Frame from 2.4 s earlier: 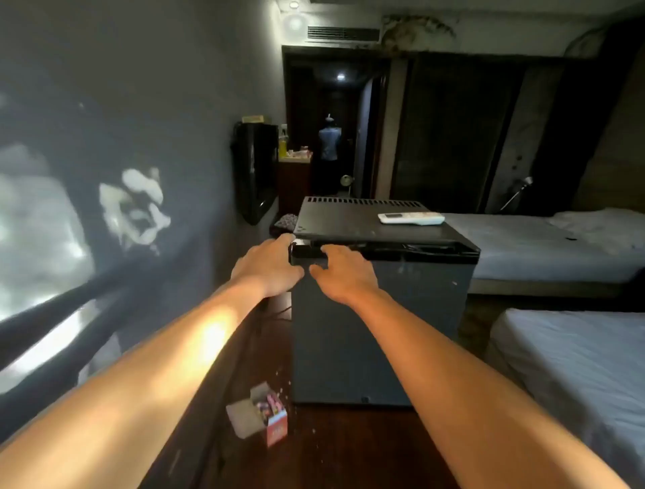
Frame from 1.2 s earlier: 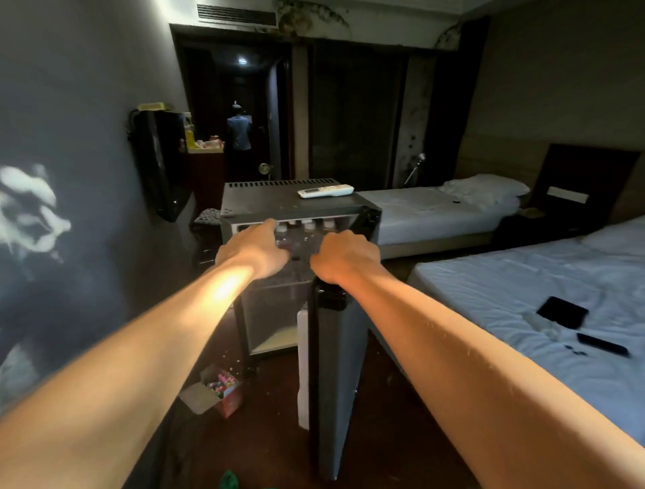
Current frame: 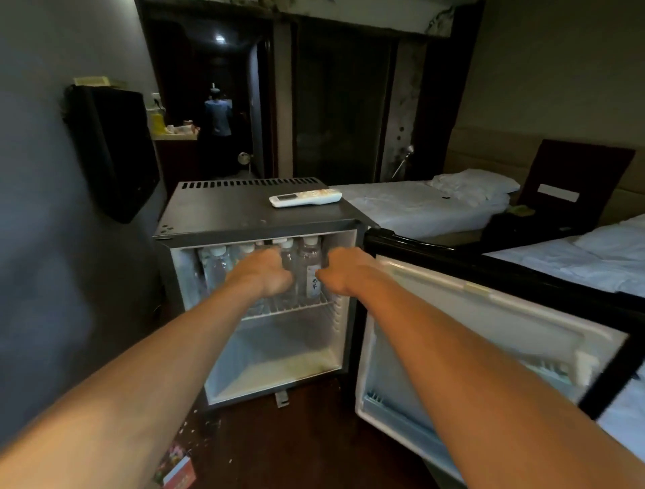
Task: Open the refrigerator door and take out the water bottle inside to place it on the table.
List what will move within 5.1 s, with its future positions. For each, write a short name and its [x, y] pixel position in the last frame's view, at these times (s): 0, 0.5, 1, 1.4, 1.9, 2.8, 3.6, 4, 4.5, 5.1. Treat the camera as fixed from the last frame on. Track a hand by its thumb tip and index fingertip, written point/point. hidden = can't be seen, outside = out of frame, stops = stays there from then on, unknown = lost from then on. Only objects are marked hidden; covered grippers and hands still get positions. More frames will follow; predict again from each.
clear water bottle: [287, 272] [293, 272] [293, 276] [213, 411] outside hidden hidden outside stops
water bottle with white label: [311, 269] [318, 265] [314, 262] [251, 387] outside outside stops
clear water bottle: [218, 272] [218, 272] [218, 272] [218, 272] [218, 272] [221, 282] [222, 296] [195, 412] outside outside
water bottle with red-marked label: [247, 258] [247, 258] [247, 258] [247, 258] [247, 258] [252, 277] [249, 296] [243, 382] outside outside
left hand: [293, 280]/[285, 265] [294, 255]/[282, 249] [297, 270]/[284, 261] [229, 378]/[204, 369] outside [233, 276]/[222, 270] [230, 280]/[214, 276] [216, 365]/[189, 364] outside outside
right hand: [324, 272]/[329, 269] [305, 249]/[315, 246] [301, 257]/[311, 253] [225, 370]/[238, 348] outside/[174, 465] [252, 271]/[264, 258] [231, 276]/[245, 272] [209, 360]/[233, 333] [221, 480]/[231, 449] outside/[232, 475]

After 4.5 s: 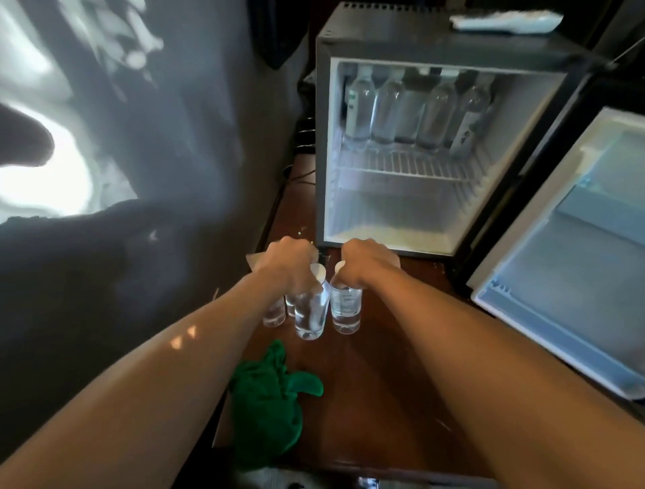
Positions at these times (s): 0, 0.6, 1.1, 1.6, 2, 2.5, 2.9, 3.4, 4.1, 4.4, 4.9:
clear water bottle: [311, 305] [309, 323] [307, 316] stops
water bottle with red-marked label: [346, 300] [338, 319] [336, 313] stops
water bottle with pale label: [360, 106] [360, 106] [360, 106] [364, 125] [365, 118] [374, 183] [379, 263] [365, 333] [351, 346] [347, 340] [347, 340]
clear water bottle: [388, 109] [388, 109] [388, 109] [388, 122] [389, 123] [413, 177] [416, 258] [396, 333] [388, 349] stops
left hand: [317, 287]/[310, 277] [304, 299]/[306, 282] [379, 117]/[357, 114] [377, 84]/[369, 81] [382, 93]/[362, 84] [417, 139]/[382, 138] [412, 237]/[389, 220] [383, 316]/[374, 295] [356, 328]/[362, 310] [391, 282]/[385, 263] [445, 84]/[421, 88]
right hand: [336, 280]/[346, 264] [329, 304]/[341, 286] [386, 155]/[392, 153] [387, 81]/[396, 83] [392, 87]/[399, 103] [397, 136]/[420, 138] [398, 228]/[420, 219] [389, 317]/[400, 301] [380, 333]/[397, 328] [388, 261]/[399, 260] [482, 97]/[492, 96]

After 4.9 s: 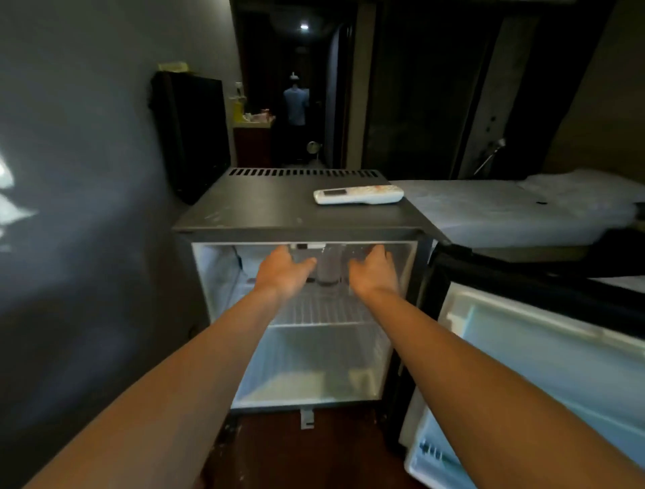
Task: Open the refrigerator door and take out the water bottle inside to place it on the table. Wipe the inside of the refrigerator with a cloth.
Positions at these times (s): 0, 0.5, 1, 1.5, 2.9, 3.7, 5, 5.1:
clear water bottle: [330, 265] [331, 273] [314, 325] outside outside stops
water bottle with white label: [358, 257] [354, 278] [349, 320] outside outside stops
green cloth: outside outside outside outside outside outside [360, 412] [356, 419]
left hand: [315, 257]/[297, 255] [326, 243]/[315, 247] [341, 289]/[317, 296] outside outside outside [274, 391]/[265, 360] [277, 403]/[268, 370]
right hand: [355, 261]/[367, 255] [349, 245]/[357, 241] [339, 278]/[355, 277] outside outside outside [342, 399]/[353, 350] [338, 406]/[346, 360]

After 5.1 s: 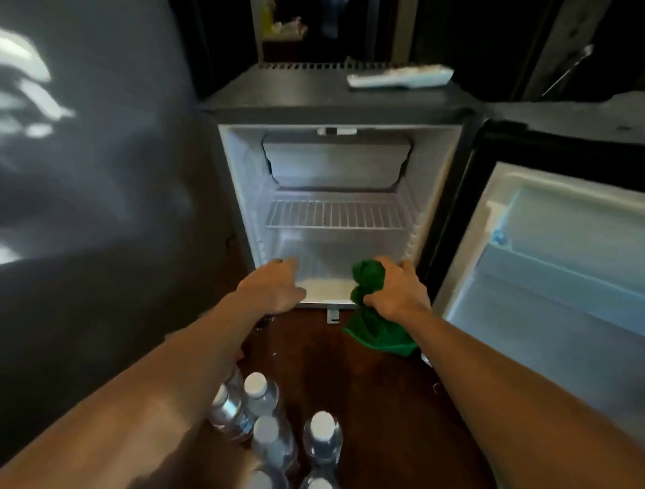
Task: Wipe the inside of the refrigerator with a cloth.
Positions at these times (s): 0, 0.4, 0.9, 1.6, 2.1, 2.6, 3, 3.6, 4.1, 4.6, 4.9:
green cloth: [379, 313] [353, 299] [351, 290] [352, 292] [352, 289] [355, 265] [362, 305] [359, 290] [358, 274] [354, 297] [349, 270]
left hand: [304, 288]/[297, 263] [306, 303]/[306, 280] [297, 310]/[313, 287] [299, 315]/[315, 287] [298, 316]/[314, 286] [296, 318]/[315, 287] [299, 318]/[315, 288] [299, 314]/[315, 287] [296, 317]/[314, 287] [303, 319]/[315, 286] [298, 316]/[315, 287]
right hand: [362, 297]/[373, 259] [351, 295]/[359, 266] [336, 286]/[343, 266] [340, 283]/[348, 266] [344, 280]/[349, 262] [350, 255]/[360, 239] [353, 297]/[359, 278] [353, 279]/[360, 261] [351, 261]/[357, 246] [343, 288]/[347, 269] [340, 257]/[351, 245]

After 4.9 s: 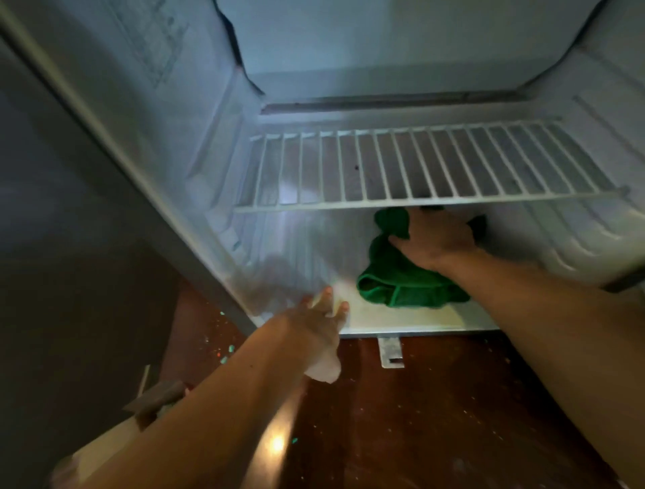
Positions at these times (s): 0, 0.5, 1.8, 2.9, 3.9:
green cloth: [413, 262] [437, 319] [351, 316] [347, 283] [325, 279]
left hand: [328, 363]/[350, 297] [324, 366]/[348, 297] [373, 313]/[361, 259] [373, 262]/[373, 237] [347, 248]/[339, 232]
right hand: [388, 234]/[403, 208] [413, 292]/[422, 253] [420, 289]/[433, 250] [403, 293]/[420, 245] [401, 293]/[419, 245]

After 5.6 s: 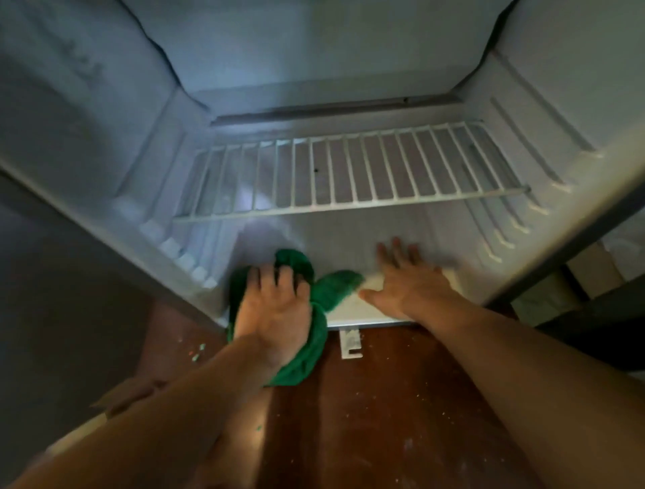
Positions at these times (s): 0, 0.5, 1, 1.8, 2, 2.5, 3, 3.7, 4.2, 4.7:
green cloth: [287, 318] [288, 287] [287, 270] [280, 276] [294, 281] [345, 298] [393, 316] [383, 276] [384, 267] [364, 296]
left hand: [308, 295]/[300, 267] [300, 254]/[296, 238] [295, 257]/[287, 243] [300, 245]/[291, 227] unknown
right hand: [357, 287]/[379, 238] [359, 288]/[379, 240] [362, 287]/[380, 239] [360, 287]/[378, 239] [359, 287]/[377, 239] [389, 253]/[408, 229] [385, 300]/[385, 258] [349, 261]/[367, 219] [357, 243]/[365, 217] [333, 306]/[338, 253]

